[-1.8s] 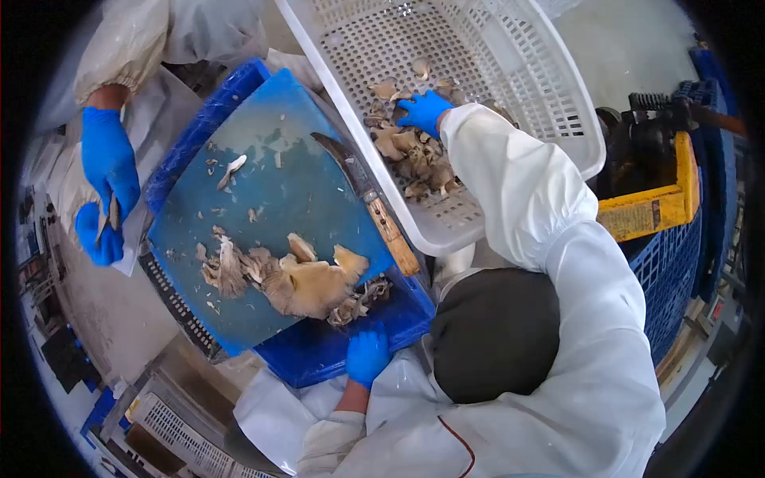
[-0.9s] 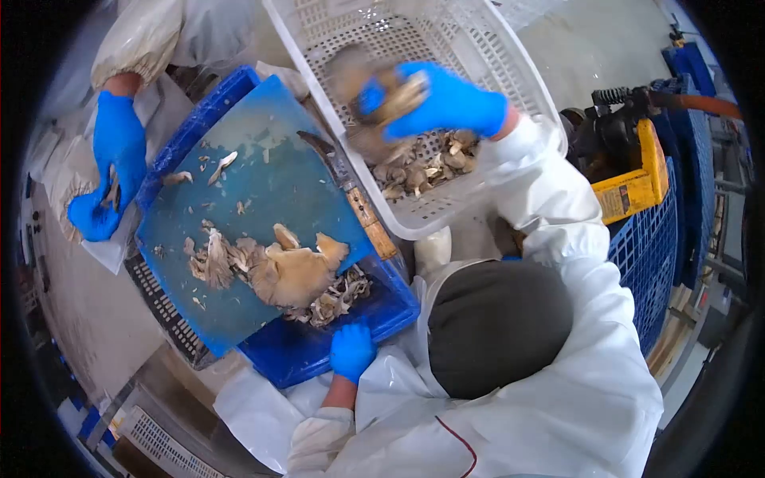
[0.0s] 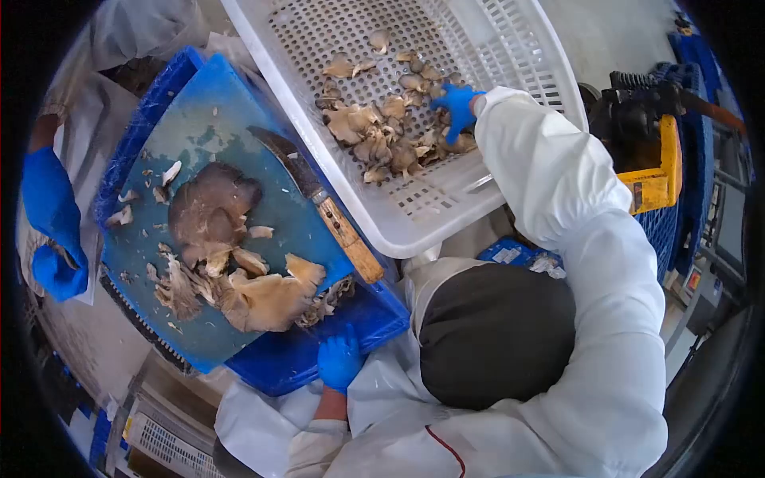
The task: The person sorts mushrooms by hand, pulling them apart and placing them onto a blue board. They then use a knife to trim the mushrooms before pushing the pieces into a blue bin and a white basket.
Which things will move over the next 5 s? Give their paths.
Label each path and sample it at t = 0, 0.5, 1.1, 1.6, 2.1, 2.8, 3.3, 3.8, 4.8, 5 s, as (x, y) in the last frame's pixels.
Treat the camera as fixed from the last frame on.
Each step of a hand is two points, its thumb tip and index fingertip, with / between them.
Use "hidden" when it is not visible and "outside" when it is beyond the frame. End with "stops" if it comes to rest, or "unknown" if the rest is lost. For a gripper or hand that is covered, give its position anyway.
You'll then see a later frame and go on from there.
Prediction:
large tan oyster mushroom cluster: (265, 300) (265, 300) (265, 300) (265, 300) (265, 300) (265, 300) (265, 300) (265, 300) (167, 328) (167, 334)
fan-shaped oyster mushroom cap: hidden hidden hidden hidden hidden hidden (401, 88) (440, 65) (259, 281) (259, 281)
left hand: (359, 347)/(348, 325) (357, 347)/(346, 324) (356, 347)/(347, 324) (361, 347)/(346, 324) (356, 346)/(346, 323) (355, 347)/(346, 326) (359, 346)/(346, 323) (355, 347)/(346, 328) (199, 389)/(176, 366) (191, 377)/(172, 358)
right hand: (455, 137)/(435, 102) (460, 117)/(451, 100) (469, 116)/(455, 97) (465, 124)/(446, 106) (467, 124)/(454, 110) (460, 97)/(454, 66) (399, 116)/(412, 76) (458, 69)/(448, 76) (183, 354)/(157, 311) (190, 330)/(171, 284)

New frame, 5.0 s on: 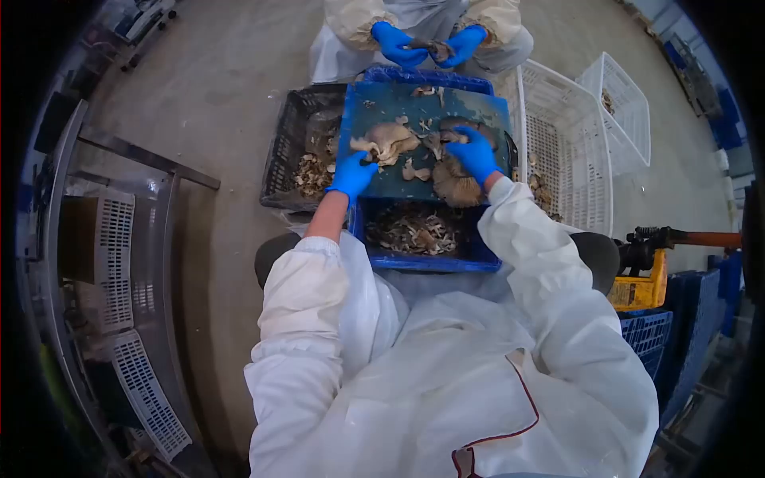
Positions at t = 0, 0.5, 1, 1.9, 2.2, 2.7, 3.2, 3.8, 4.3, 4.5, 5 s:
large tan oyster mushroom cluster: (390, 141) (392, 141) (403, 137) (264, 88) (257, 91) (258, 91) (262, 90) (264, 89) (248, 85) (247, 85) (247, 94)
left hand: (378, 166)/(366, 152) (364, 148)/(360, 152) (407, 152)/(399, 118) (249, 77)/(261, 72) (242, 81)/(253, 76) (243, 83)/(253, 75) (245, 80)/(256, 73) (248, 79)/(259, 72) (232, 78)/(243, 69) (228, 79)/(240, 70) (229, 88)/(242, 77)
right hand: (447, 145)/(456, 129) (487, 144)/(498, 132) (432, 131)/(432, 113) (336, 117)/(333, 110) (390, 115)/(386, 103) (427, 131)/(428, 122) (387, 141)/(388, 131) (379, 122)/(377, 114) (334, 111)/(329, 105) (345, 103)/(349, 96) (361, 183)/(351, 176)

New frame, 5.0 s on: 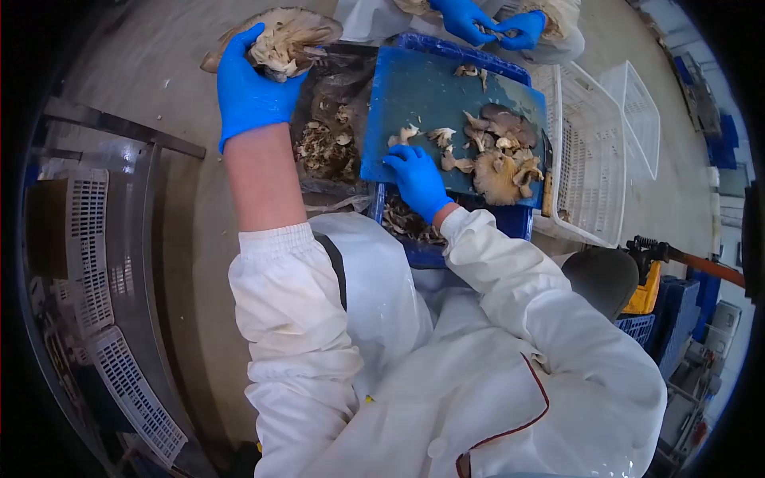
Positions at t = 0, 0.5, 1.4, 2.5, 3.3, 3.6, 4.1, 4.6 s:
large tan oyster mushroom cluster: (280, 41) (280, 44) (294, 43) (342, 53) (407, 123) (370, 118) (330, 129) (326, 128)
small pale mushroom piece: (403, 136) (422, 87) hidden hidden hidden hidden hidden hidden
left hand: (256, 27)/(275, 16) (255, 27)/(270, 20) (273, 24)/(286, 19) (328, 26)/(339, 28) (409, 108)/(410, 101) (363, 66)/(356, 83) (323, 76)/(315, 95) (313, 77)/(308, 93)
right hand: (402, 171)/(390, 161) (493, 154)/(493, 131) (472, 146)/(493, 129) (466, 130)/(471, 114) (449, 130)/(449, 110) (382, 86)/(383, 81) (333, 84)/(330, 92) (324, 91)/(325, 93)

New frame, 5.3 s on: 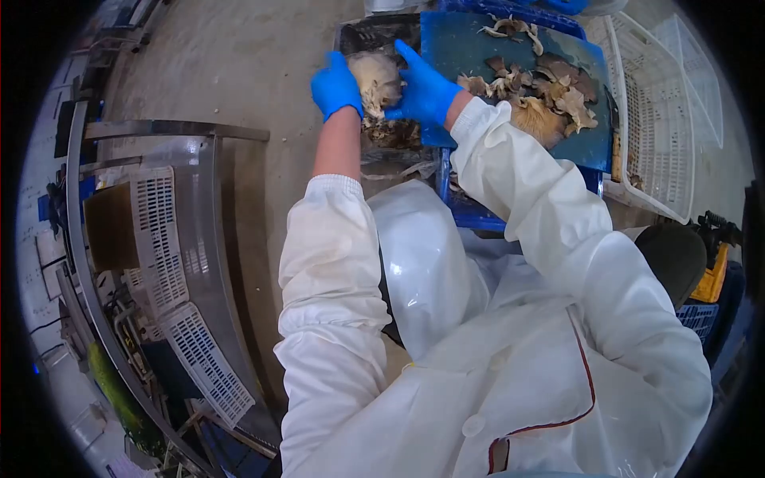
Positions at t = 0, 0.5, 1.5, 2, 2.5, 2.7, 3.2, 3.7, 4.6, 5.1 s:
curved knife with wooden handle: (617, 131) (617, 131) (617, 131) (617, 131) (617, 131) (619, 140) (512, 149) (486, 154) (500, 179) (504, 171)
large tan oyster mushroom cluster: (374, 80) (388, 98) (377, 95) (398, 83) (466, 99) (467, 102) (459, 98) (462, 101) (456, 73) (454, 73)
left hand: (341, 52)/(342, 74) (368, 54)/(360, 70) (363, 52)/(345, 66) (369, 58)/(368, 70) (455, 96)/(441, 99) (461, 98)/(447, 99) (448, 99)/(434, 98) (454, 106)/(435, 102) (443, 77)/(435, 80) (410, 78)/(406, 83)
right hand: (400, 41)/(380, 68) (377, 59)/(374, 64) (366, 57)/(361, 64) (500, 85)/(506, 69) (619, 148)/(625, 144) (615, 154)/(619, 153) (506, 171)/(517, 160) (477, 176)/(488, 168) (493, 197)/(504, 179) (500, 192)/(508, 168)

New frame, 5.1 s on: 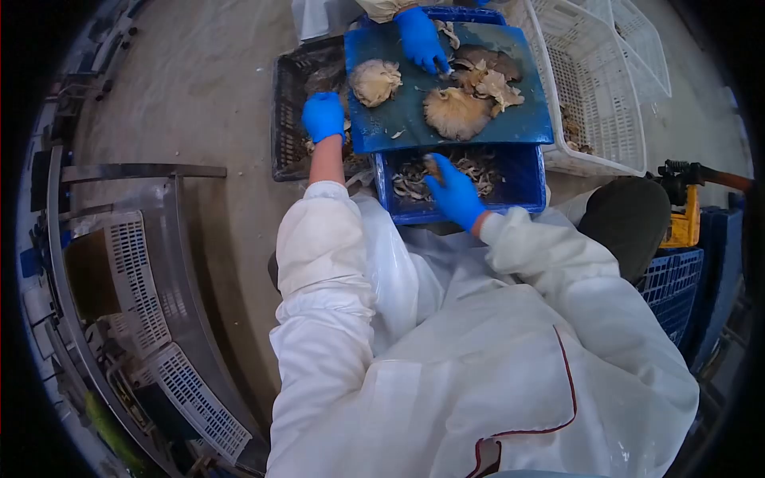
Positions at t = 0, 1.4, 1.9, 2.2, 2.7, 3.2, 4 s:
curved knife with wooden handle: (428, 159) (529, 96) (531, 104) (533, 111) (473, 142) (465, 124) (482, 147)
large tan oyster mushroom cluster: (374, 81) (393, 69) (397, 75) stops
fan-shaped oyster mushroom cap: (458, 112) (458, 112) (461, 113) (438, 108) (411, 115) (417, 116) (417, 118)
left hand: (334, 94)/(333, 99) (370, 67)/(386, 72) (446, 113)/(427, 113) (421, 99)/(411, 90) (390, 100)/(383, 87) (393, 98)/(391, 88) (385, 93)/(381, 87)
right hand: (429, 179)/(433, 155) (502, 128)/(504, 109) (525, 129)/(534, 122) (530, 139)/(530, 137) (489, 158)/(485, 156) (480, 134)/(475, 140) (494, 159)/(492, 156)

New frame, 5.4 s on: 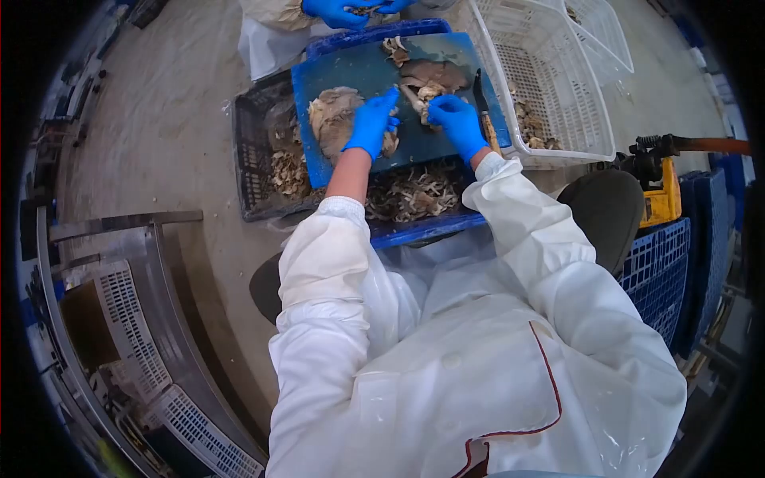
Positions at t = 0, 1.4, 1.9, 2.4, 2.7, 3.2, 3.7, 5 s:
curved knife with wooden handle: (484, 112) (484, 112) (484, 112) (484, 112) (484, 112) (484, 112) (468, 118) (488, 143)
dark brown oyster mushroom cluster: (433, 76) (433, 76) (433, 76) (433, 76) (419, 73) (418, 87) (421, 93) (421, 93)
ragged beige mushroom piece: (428, 103) (401, 129) stops
left hand: (393, 94)/(396, 102) (365, 98)/(378, 108) (368, 110)/(372, 101) (284, 120)/(281, 111) (327, 96)/(329, 92) (420, 108)/(414, 105) (417, 114)/(406, 105) (366, 100)/(347, 92)
right hand: (431, 109)/(431, 105) (394, 44)/(397, 27) (378, 128)/(379, 120) (414, 100)/(414, 88) (436, 93)/(425, 82) (447, 108)/(449, 91) (473, 136)/(472, 122) (486, 152)/(490, 140)

